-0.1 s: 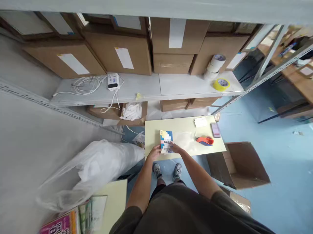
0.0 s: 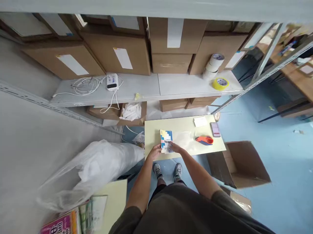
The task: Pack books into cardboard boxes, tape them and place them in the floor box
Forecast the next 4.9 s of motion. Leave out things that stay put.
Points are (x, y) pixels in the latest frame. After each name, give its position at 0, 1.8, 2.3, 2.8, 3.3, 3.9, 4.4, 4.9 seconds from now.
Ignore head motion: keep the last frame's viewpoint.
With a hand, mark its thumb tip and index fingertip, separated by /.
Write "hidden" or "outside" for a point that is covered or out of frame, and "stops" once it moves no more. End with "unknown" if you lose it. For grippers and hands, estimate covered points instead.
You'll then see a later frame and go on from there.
small blue, yellow and white book: (166, 141) (168, 140) (175, 140) (176, 142) (165, 137) (152, 132) (155, 131) (155, 131)
translucent plastic sleeve: (183, 140) (170, 142) (175, 141) (177, 142) (164, 137) (152, 133) (155, 131) (155, 131)
left hand: (164, 149)/(164, 145) (167, 145)/(166, 143) (175, 140)/(175, 139) (173, 144)/(172, 141) (160, 141)/(160, 138) (142, 137)/(143, 135) (137, 169)/(137, 162) outside
right hand: (168, 146)/(168, 142) (169, 149)/(169, 143) (184, 136)/(177, 141) (186, 135)/(184, 140) (175, 133)/(171, 135) (165, 128)/(161, 128) (156, 147)/(151, 147) outside

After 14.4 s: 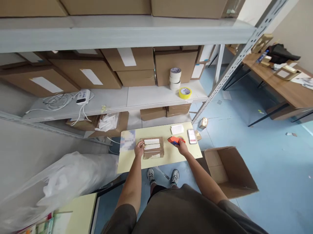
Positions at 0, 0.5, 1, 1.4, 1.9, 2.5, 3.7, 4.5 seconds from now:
orange and blue tape dispenser: (176, 141) (153, 148) (153, 147) (152, 145) (152, 144) (156, 143) (158, 142) (160, 143)
right hand: (175, 145)/(176, 143) (155, 152)/(155, 149) (155, 152)/(157, 149) (155, 149)/(156, 147) (154, 146)/(153, 143) (155, 145)/(159, 143) (157, 143)/(162, 142) (159, 144)/(165, 142)

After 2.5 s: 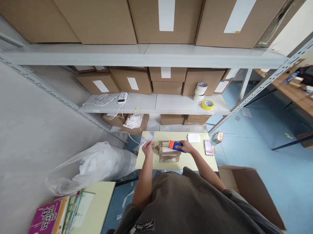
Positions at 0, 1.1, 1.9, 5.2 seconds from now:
small cardboard box: (168, 153) hidden (170, 150) (171, 142)
orange and blue tape dispenser: (176, 146) (177, 145) (179, 147) (198, 157)
right hand: (175, 147)/(178, 147) (176, 146)/(180, 146) (178, 148)/(182, 147) (180, 147)/(182, 140)

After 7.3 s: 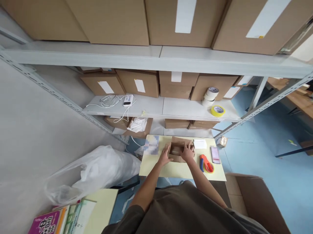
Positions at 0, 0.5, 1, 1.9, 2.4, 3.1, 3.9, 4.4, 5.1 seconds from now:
small blue, yellow and white book: (152, 145) (150, 143) (150, 146) (179, 141) (184, 139) (176, 147) stops
translucent plastic sleeve: (152, 145) (150, 143) (150, 146) (179, 142) (184, 139) (176, 147) stops
right hand: (181, 151)/(185, 142) (153, 147)/(155, 142) (154, 146)/(155, 147) (185, 143)/(186, 142) (185, 146)/(187, 141) (180, 152)/(179, 147) (192, 153)/(195, 148) (186, 157)/(187, 149) (185, 154)/(186, 146)

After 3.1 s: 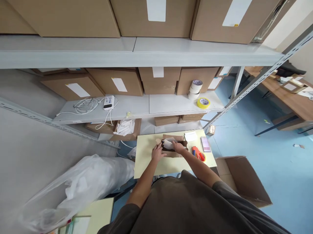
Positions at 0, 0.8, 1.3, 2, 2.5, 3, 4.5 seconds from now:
orange and blue tape dispenser: (198, 154) (198, 154) (198, 154) (198, 154) (198, 154) (198, 154) (178, 150)
left hand: (166, 155)/(165, 150) (162, 150)/(155, 142) (167, 159)/(165, 147) (160, 150)/(160, 137) (161, 153)/(161, 147) (165, 152)/(165, 147) unknown
right hand: (173, 149)/(171, 144) (185, 148)/(187, 143) (179, 152)/(180, 145) (178, 150)/(178, 142) (177, 155)/(174, 145) (189, 152)/(189, 144) (179, 153)/(179, 148)

